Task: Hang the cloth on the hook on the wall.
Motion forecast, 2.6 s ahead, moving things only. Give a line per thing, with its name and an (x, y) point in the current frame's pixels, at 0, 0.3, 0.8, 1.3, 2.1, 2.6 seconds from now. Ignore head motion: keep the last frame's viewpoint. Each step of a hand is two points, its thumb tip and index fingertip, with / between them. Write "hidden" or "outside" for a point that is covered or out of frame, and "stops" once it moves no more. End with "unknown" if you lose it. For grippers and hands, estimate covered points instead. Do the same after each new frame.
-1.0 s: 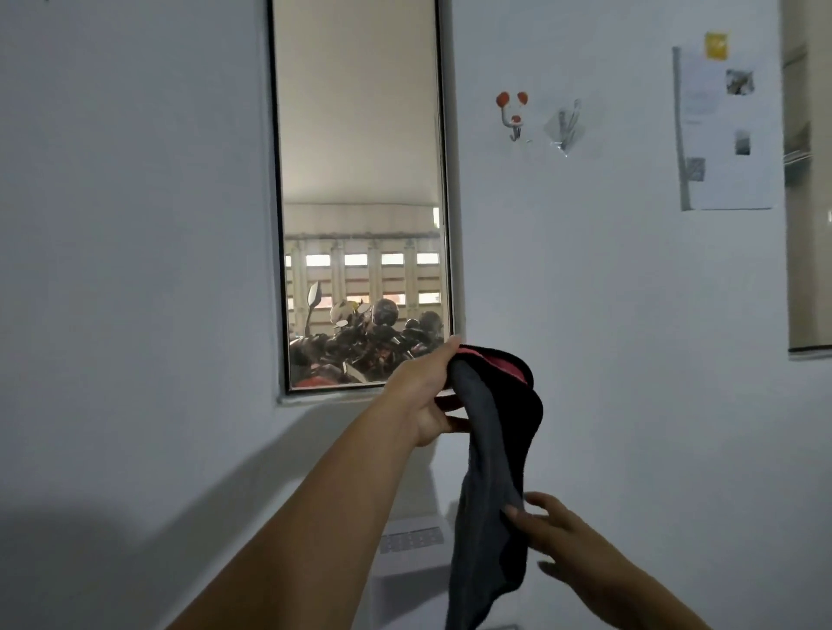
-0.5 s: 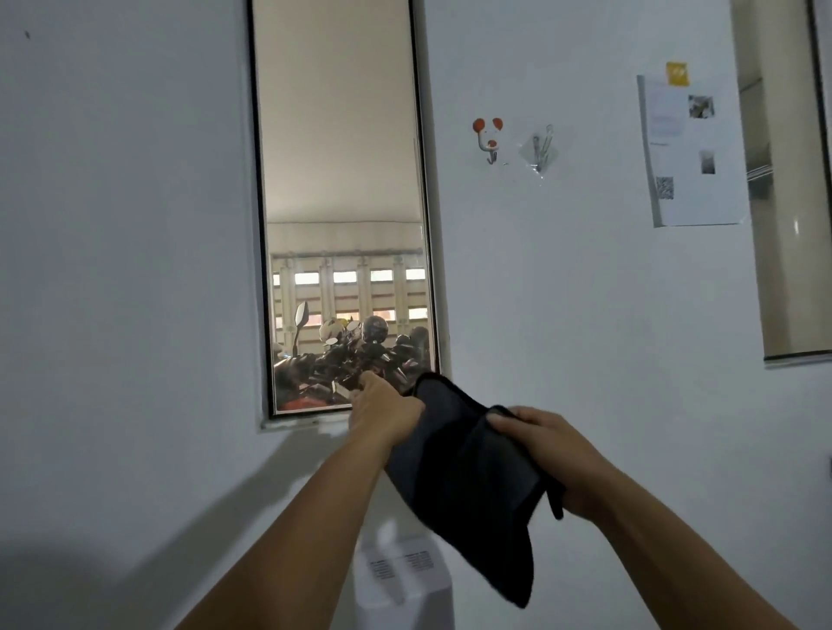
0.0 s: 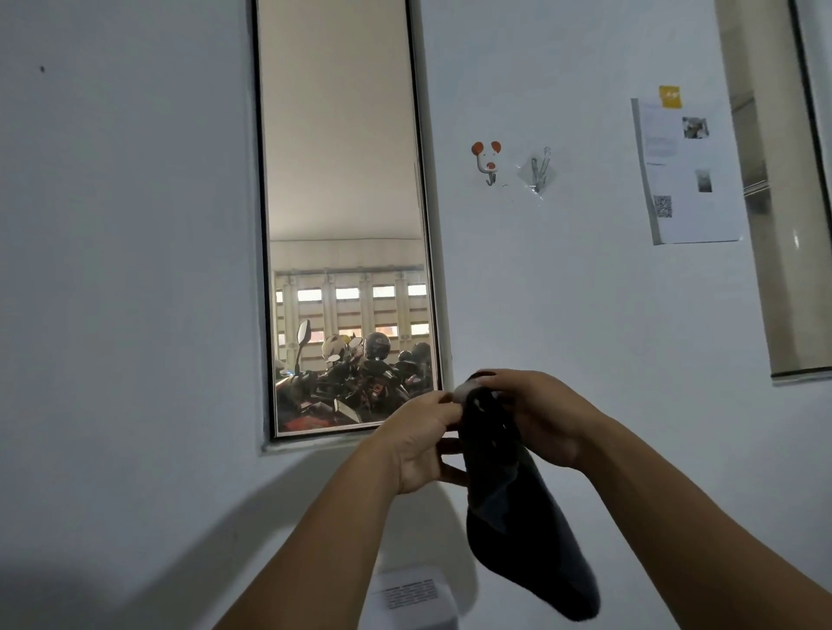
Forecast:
dark grey and red cloth: (514, 500) (488, 497) (535, 444) (543, 359) (500, 313) (508, 318)
left hand: (474, 416)/(491, 412) (470, 415)/(488, 397) (481, 355)/(497, 337) (506, 252)/(508, 260) (485, 206)/(484, 219) (480, 218)/(480, 226)
right hand: (478, 386)/(462, 400) (480, 384)/(471, 381) (525, 314)/(521, 325) (511, 225)/(506, 244) (503, 192)/(492, 207) (497, 185)/(494, 206)

